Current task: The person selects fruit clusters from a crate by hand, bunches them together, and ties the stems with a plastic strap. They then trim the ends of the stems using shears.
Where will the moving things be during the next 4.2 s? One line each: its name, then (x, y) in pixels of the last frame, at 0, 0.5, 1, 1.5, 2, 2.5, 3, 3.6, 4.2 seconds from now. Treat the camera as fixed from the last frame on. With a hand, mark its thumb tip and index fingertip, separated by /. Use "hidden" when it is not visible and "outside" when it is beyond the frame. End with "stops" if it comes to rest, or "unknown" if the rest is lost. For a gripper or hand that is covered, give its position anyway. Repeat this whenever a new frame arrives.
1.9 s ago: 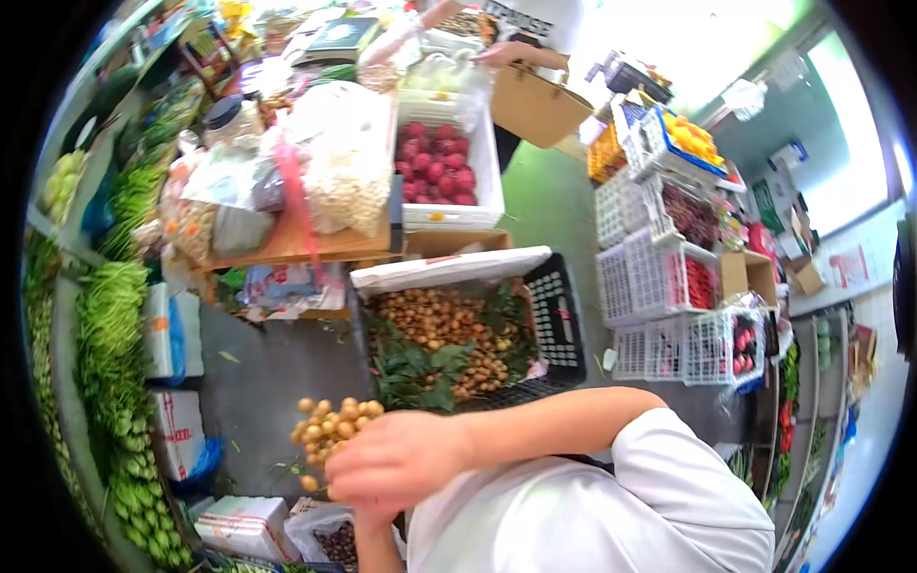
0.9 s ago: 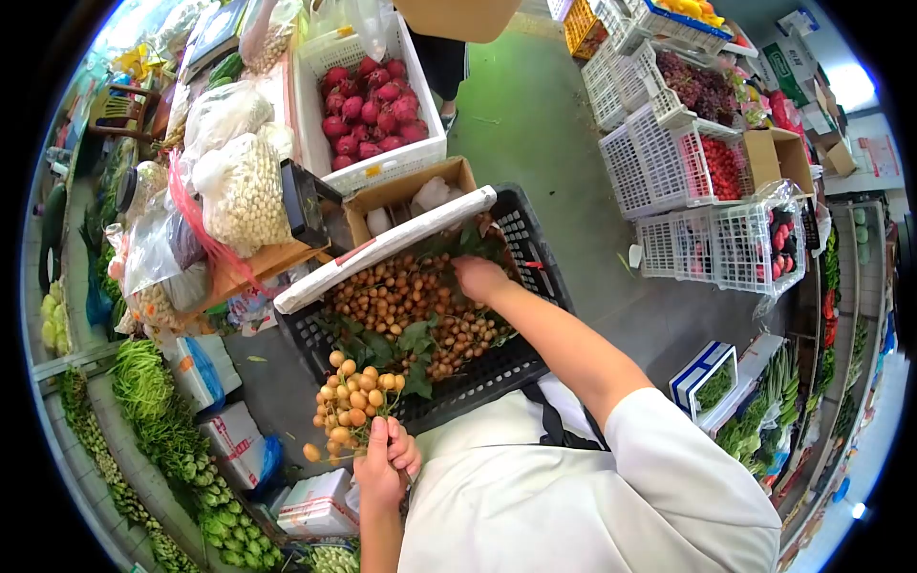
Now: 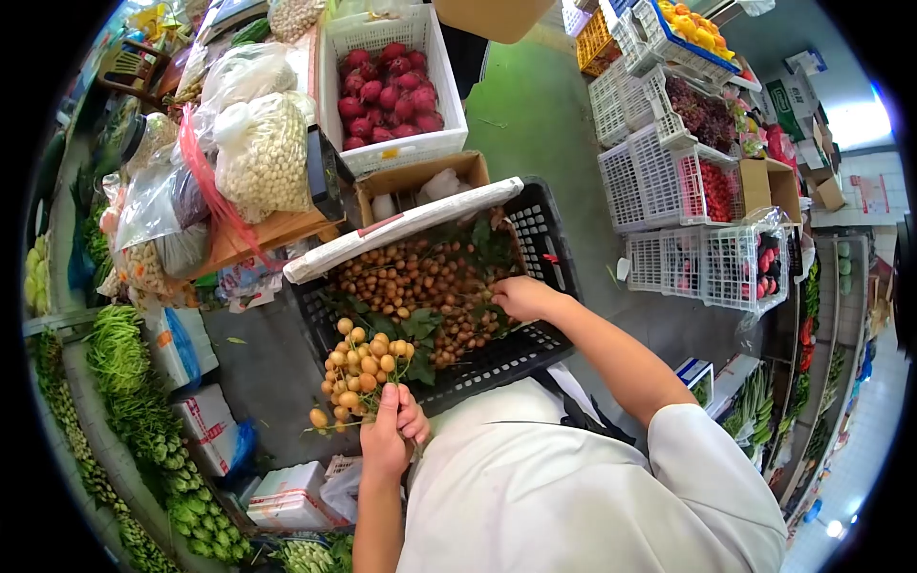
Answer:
large bunch of yellow-brown fruit: (361, 374) (366, 369) (386, 355) (389, 338) (409, 324) (397, 323) (400, 334) (395, 331) (390, 337)
small sprig of yellow-brown fruit: (479, 298) (486, 309) (460, 343) (429, 318) (448, 316) (437, 313) (449, 314) (450, 291) (419, 325)
left hand: (385, 384)/(401, 403) (391, 379)/(407, 399) (416, 360)/(431, 382) (411, 343)/(427, 363) (425, 338)/(436, 357) (439, 338)/(460, 347) (435, 342)/(444, 365) (443, 354)/(457, 369) (404, 358)/(444, 366)
right hand: (497, 300)/(499, 299) (524, 311)/(512, 312) (521, 355)/(501, 353) (452, 347)/(452, 340) (440, 360)/(440, 343) (435, 356)/(470, 345) (476, 328)/(479, 338) (489, 315)/(481, 319) (448, 390)/(437, 360)

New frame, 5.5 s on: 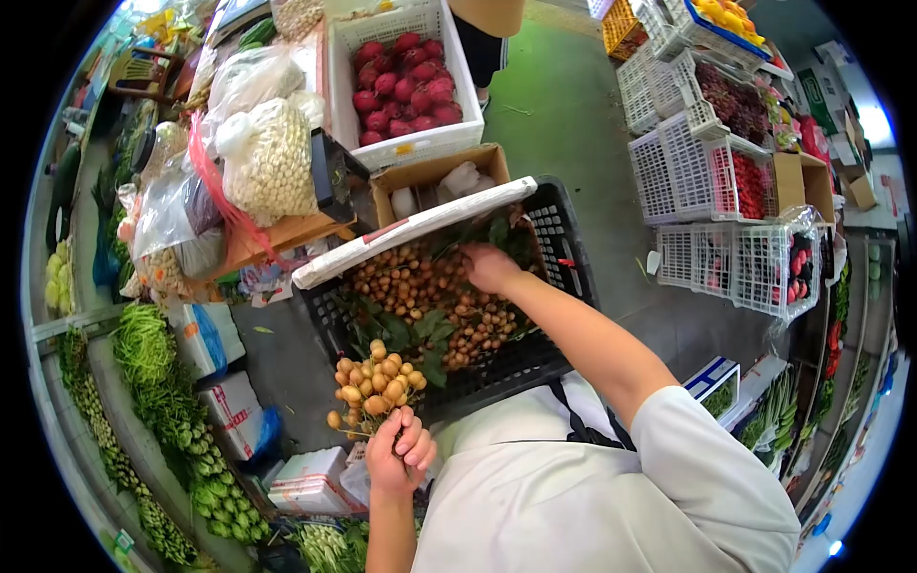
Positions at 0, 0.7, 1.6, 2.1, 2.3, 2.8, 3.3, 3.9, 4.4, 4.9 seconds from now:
large bunch of yellow-brown fruit: (375, 390) (366, 415) (362, 410) (362, 409) (365, 402) (375, 379) (389, 357) (381, 360) (377, 362) (388, 353)
small sprig of yellow-brown fruit: hidden hidden hidden (464, 269) (483, 285) (480, 281) (460, 292) (388, 351) (395, 355) hidden
left hand: (391, 411)/(402, 423) (386, 435)/(396, 446) (387, 430)/(397, 442) (388, 427)/(398, 438) (391, 417)/(400, 429) (405, 393)/(414, 407) (424, 371)/(431, 387) (427, 391)/(436, 397) (417, 391)/(438, 397) (417, 370)/(451, 372)
right hand: (463, 265)/(459, 248) (439, 270)/(455, 247) (479, 255)/(487, 246) (466, 252)/(475, 259) (498, 264)/(495, 269) (503, 288)/(500, 287) (496, 294)/(491, 275) (431, 407)/(403, 397) (434, 405)/(420, 390) (439, 420)/(433, 406)

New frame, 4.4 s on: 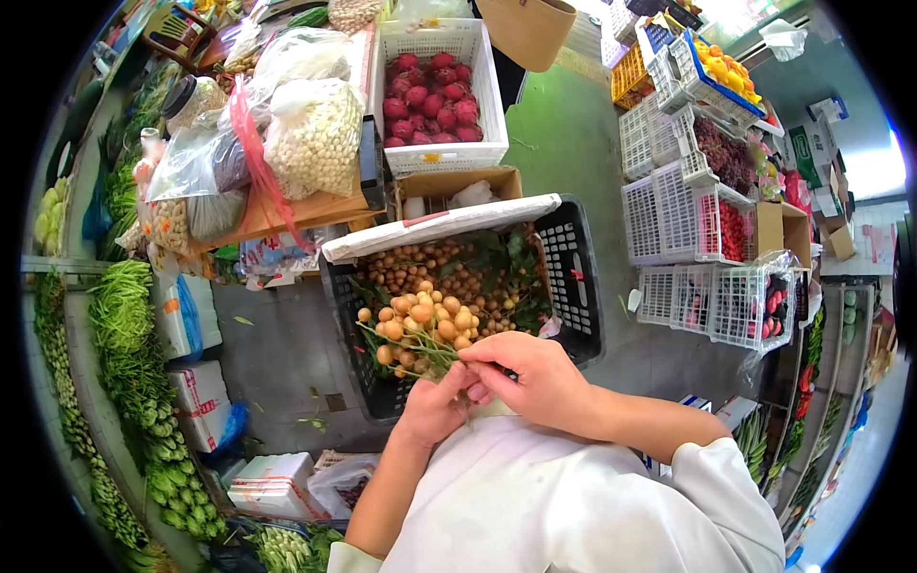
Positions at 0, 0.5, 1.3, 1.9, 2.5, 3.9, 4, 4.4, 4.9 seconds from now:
large bunch of yellow-brown fruit: (423, 328) (431, 323) (452, 350) (449, 334) (427, 311) (413, 311) (410, 309) (422, 310) (434, 301)
left hand: (456, 363)/(474, 371) (453, 346)/(481, 353) (517, 394)/(507, 402) (492, 361)/(495, 364) (468, 342)/(476, 350) (474, 339)/(470, 347) (474, 337)/(469, 347) (465, 328)/(465, 340) (449, 327)/(466, 324)
right hand: (481, 370)/(469, 354) (485, 385)/(477, 373) (460, 303)/(422, 306) (457, 275)/(434, 305) (449, 331)/(451, 322) (433, 329)/(439, 326) (421, 319)/(428, 314) (447, 321)/(449, 313) (458, 335)/(458, 325)

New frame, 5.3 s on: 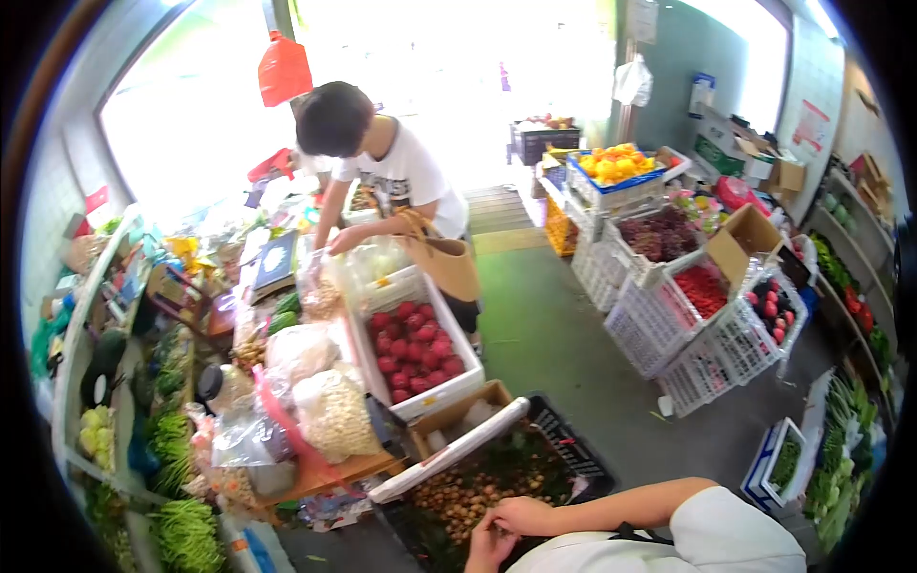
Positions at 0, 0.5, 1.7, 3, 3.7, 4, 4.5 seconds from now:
large bunch of yellow-brown fruit: (467, 514) (462, 513) (457, 526) outside outside outside outside
left hand: (490, 510)/(504, 507) (492, 510)/(506, 507) (469, 541)/(473, 549) outside outside outside outside
right hand: (501, 522)/(490, 520) (506, 529)/(499, 524) (519, 483)/(518, 480) (456, 490)/(454, 472) (449, 483)/(456, 485) (455, 492)/(464, 485) (450, 499)/(468, 499)

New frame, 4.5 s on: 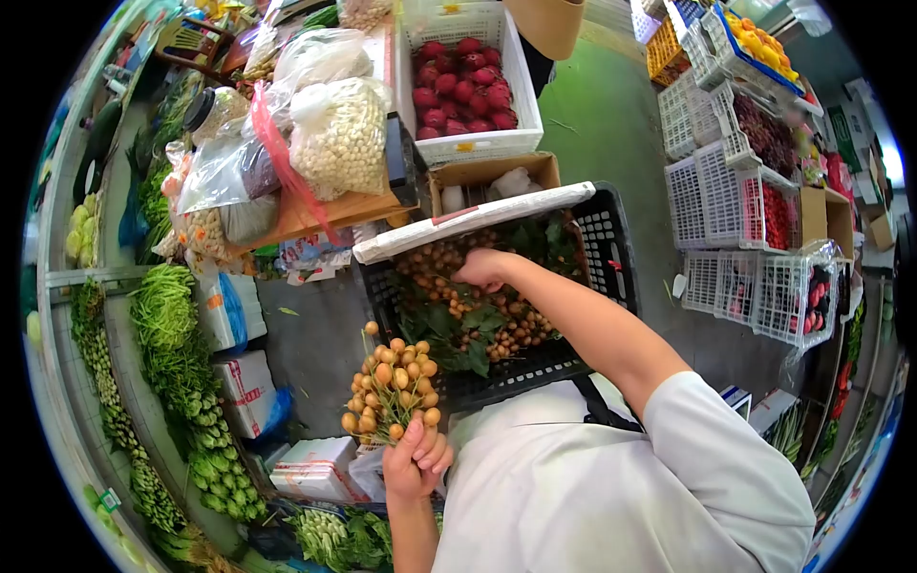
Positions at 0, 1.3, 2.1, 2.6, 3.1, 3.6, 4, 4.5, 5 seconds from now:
large bunch of yellow-brown fruit: (391, 388) (387, 383) (385, 386) (362, 385) (374, 388) (368, 383) (398, 365) (405, 358) (385, 323)
branched cluster of yellow-brown fruit: hidden hidden (421, 290) (419, 287) (427, 283) (444, 316) (473, 316) (489, 326) (499, 365)
left hand: (412, 421)/(418, 430) (411, 410)/(417, 418) (423, 412)/(427, 419) (395, 407)/(398, 410) (406, 408)/(409, 411) (399, 398)/(406, 406) (432, 381)/(440, 387) (439, 374)/(442, 386) (420, 330)/(429, 326)
right hand: (452, 279)/(471, 285) (471, 296)/(484, 282) (433, 294)/(440, 314) (429, 287)/(438, 305) (435, 302)/(440, 309) (480, 336)/(495, 349) (536, 372)/(537, 367) (560, 364)/(555, 352) (586, 381)/(574, 369)

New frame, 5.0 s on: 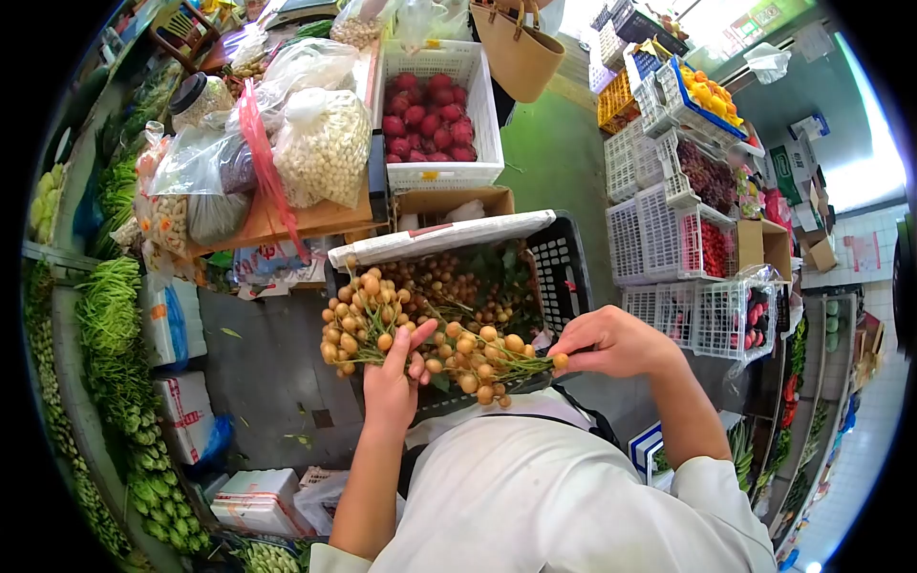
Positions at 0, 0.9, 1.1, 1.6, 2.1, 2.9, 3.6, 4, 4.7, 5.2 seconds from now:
large bunch of yellow-brown fruit: (365, 322) (410, 316) (412, 317) (418, 314) (411, 329) (415, 316) (416, 320) (415, 319) (426, 359) (432, 387)
branched cluster of yellow-brown fruit: (484, 360) (473, 308) (473, 311) (479, 313) (441, 285) (432, 297) hidden hidden hidden hidden
left hand: (401, 330)/(409, 328) (470, 342)/(467, 343) (473, 341)/(480, 334) (455, 329)/(465, 334) (427, 322)/(440, 335) (431, 339)/(448, 329) (433, 327)/(454, 322) (439, 335)/(454, 334) (439, 413)/(447, 419) (408, 441)/(424, 455)
right hand: (567, 368)/(555, 359) (504, 337)/(510, 352) (497, 337)/(499, 350) (505, 328)/(500, 337) (469, 302)/(467, 291) (444, 340)/(451, 338) (449, 357)/(448, 348) (454, 372)/(451, 361) (492, 345)/(470, 353) (510, 349)/(471, 359)

